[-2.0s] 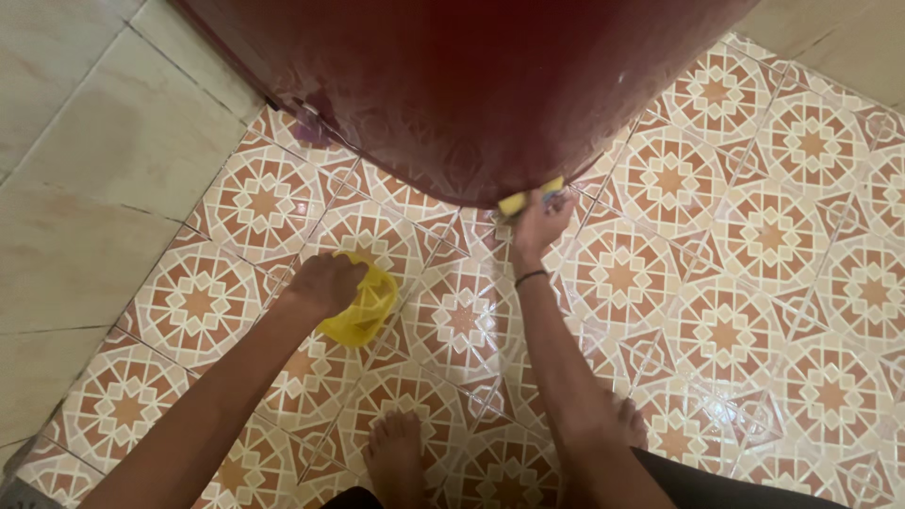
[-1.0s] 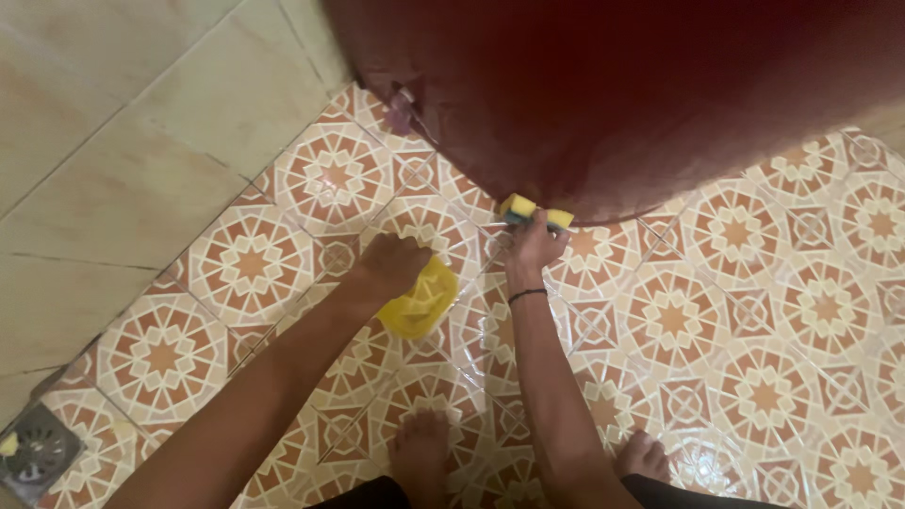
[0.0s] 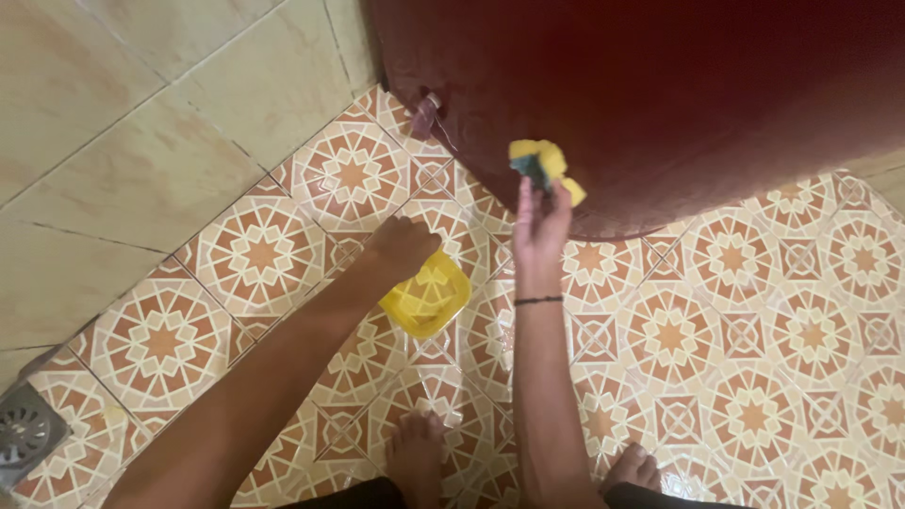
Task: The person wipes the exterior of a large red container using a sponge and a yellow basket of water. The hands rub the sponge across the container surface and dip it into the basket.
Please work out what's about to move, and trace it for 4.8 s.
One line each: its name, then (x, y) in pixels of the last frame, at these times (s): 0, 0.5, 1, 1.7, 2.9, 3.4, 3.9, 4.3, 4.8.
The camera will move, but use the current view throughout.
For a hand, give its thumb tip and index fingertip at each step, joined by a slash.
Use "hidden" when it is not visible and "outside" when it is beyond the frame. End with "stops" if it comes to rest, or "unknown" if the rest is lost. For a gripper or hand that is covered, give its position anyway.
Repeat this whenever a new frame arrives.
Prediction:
yellow and green sponge: (544, 168) (616, 256) (565, 224) (700, 261) (678, 242) (544, 225) (570, 174) (550, 200) (545, 209)
left hand: (419, 255)/(425, 248) (468, 256)/(474, 251) (463, 255)/(468, 253) (469, 258)/(475, 252) (473, 259)/(478, 255) (471, 261)/(474, 259) (474, 265)/(484, 254) (540, 203)/(512, 180) (552, 233)/(544, 181)
right hand: (555, 182)/(548, 174) (631, 261)/(627, 253) (576, 229)/(577, 232) (726, 273)/(721, 258) (683, 246)/(697, 238) (546, 228)/(555, 228) (578, 182)/(577, 182) (554, 210)/(566, 215) (539, 230)/(564, 220)

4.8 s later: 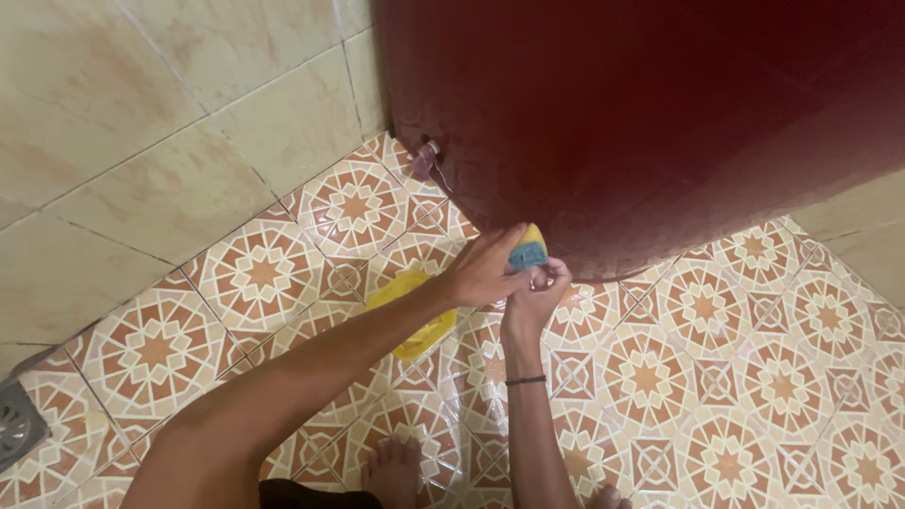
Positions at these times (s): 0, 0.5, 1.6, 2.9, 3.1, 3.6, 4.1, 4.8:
yellow and green sponge: (527, 247) (567, 240) (534, 177) (637, 198) (622, 188) (497, 95) (596, 209) (404, 72)
left hand: (533, 270)/(527, 223) (554, 264)/(571, 220) (529, 188)/(533, 172) (637, 211)/(649, 191) (624, 188)/(632, 172) (500, 113)/(489, 84) (578, 218)/(588, 211) (403, 69)/(388, 52)
right hand: (522, 268)/(546, 261) (579, 298)/(591, 288) (545, 313)/(553, 303) (539, 312)/(542, 306) (536, 311)/(542, 306) (528, 315)/(535, 308) (524, 317)/(528, 311) (511, 303)/(515, 297)

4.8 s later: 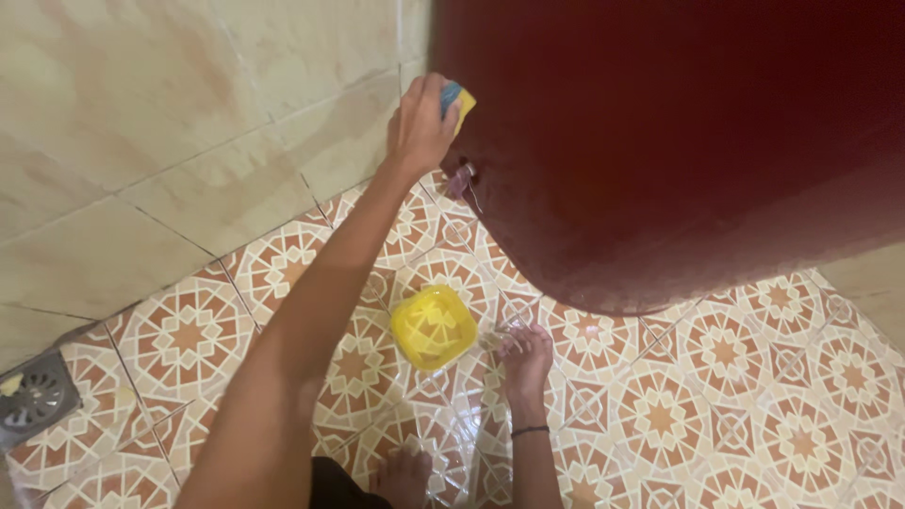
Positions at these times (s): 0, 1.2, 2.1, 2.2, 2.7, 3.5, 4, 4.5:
yellow and green sponge: (457, 105) (496, 87) (445, 52) (446, 51) (491, 106) (437, 74) (455, 90) (525, 176)
left hand: (456, 102)/(445, 87) (498, 54)/(485, 70) (439, 20)/(427, 31) (438, 17)/(428, 30) (489, 73)/(474, 87) (433, 47)/(419, 50) (449, 62)/(440, 75) (524, 158)/(509, 160)
right hand: (531, 331)/(536, 326) (519, 336)/(523, 333) (529, 345)/(526, 346) (531, 351)/(531, 347) (534, 340)/(533, 340) (533, 347)/(531, 347) (542, 355)/(540, 354) (547, 350)/(546, 348)

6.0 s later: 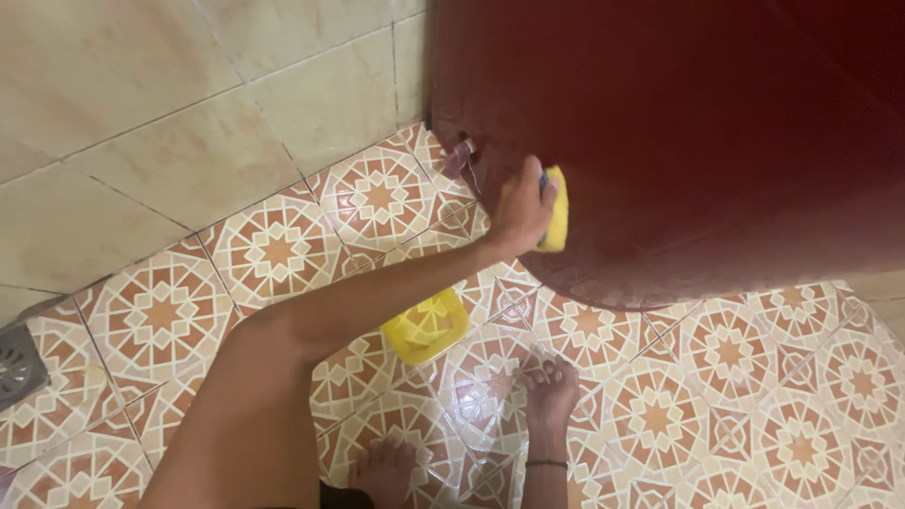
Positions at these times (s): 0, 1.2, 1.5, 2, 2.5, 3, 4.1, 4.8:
yellow and green sponge: (553, 208) (448, 85) (458, 100) (514, 162) (573, 218) (463, 118) (495, 143) (618, 316)
left hand: (554, 179)/(540, 178) (436, 57)/(427, 65) (445, 72)/(439, 81) (511, 151)/(489, 146) (574, 217)/(562, 186) (471, 141)/(451, 92) (497, 150)/(491, 130) (612, 319)/(618, 300)

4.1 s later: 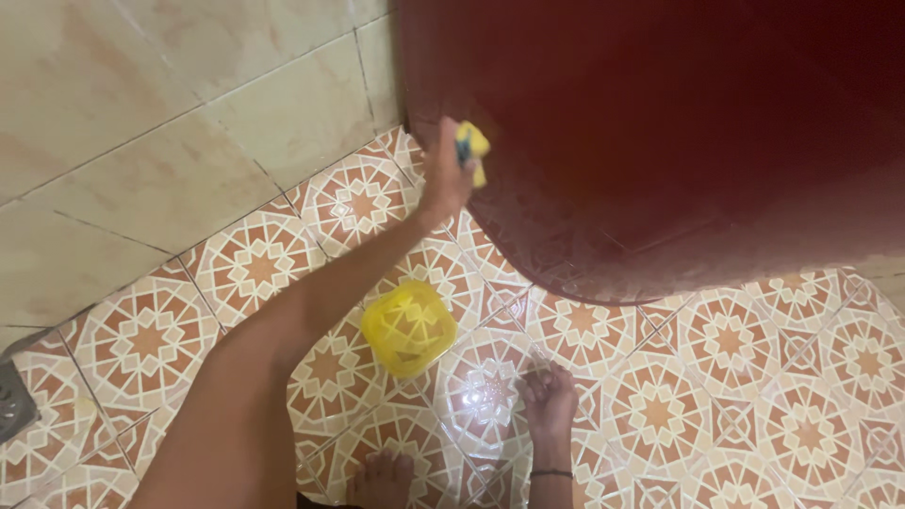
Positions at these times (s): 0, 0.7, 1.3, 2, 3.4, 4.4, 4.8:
yellow and green sponge: (472, 150) (603, 315) (569, 284) (540, 269) hidden hidden hidden
left hand: (475, 157)/(468, 138) (596, 319)/(601, 299) (582, 256)/(585, 260) (532, 287)/(537, 249) (466, 226)/(441, 229) (423, 221)/(418, 224) (431, 223)/(425, 228)

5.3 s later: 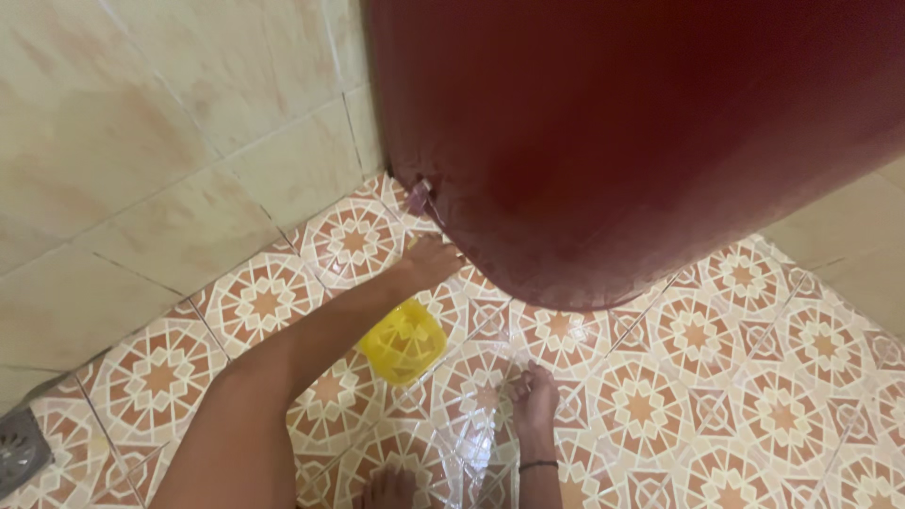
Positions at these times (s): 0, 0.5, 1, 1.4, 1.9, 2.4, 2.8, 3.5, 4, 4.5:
yellow and green sponge: hidden (553, 170) outside (623, 16) outside outside (742, 66) outside (786, 174) outside
left hand: (450, 264)/(457, 260) (537, 157)/(559, 140) outside (638, 47)/(629, 17) outside outside (755, 109)/(751, 113) outside (787, 211)/(810, 219) outside
right hand: (532, 365)/(537, 371) (524, 350)/(530, 357) (522, 344)/(522, 345) (526, 347)/(525, 346) (536, 354)/(537, 357) (537, 353)/(537, 358) (534, 356)/(536, 360) (540, 365)/(542, 367) (557, 370)/(558, 377) (568, 369)/(568, 375)

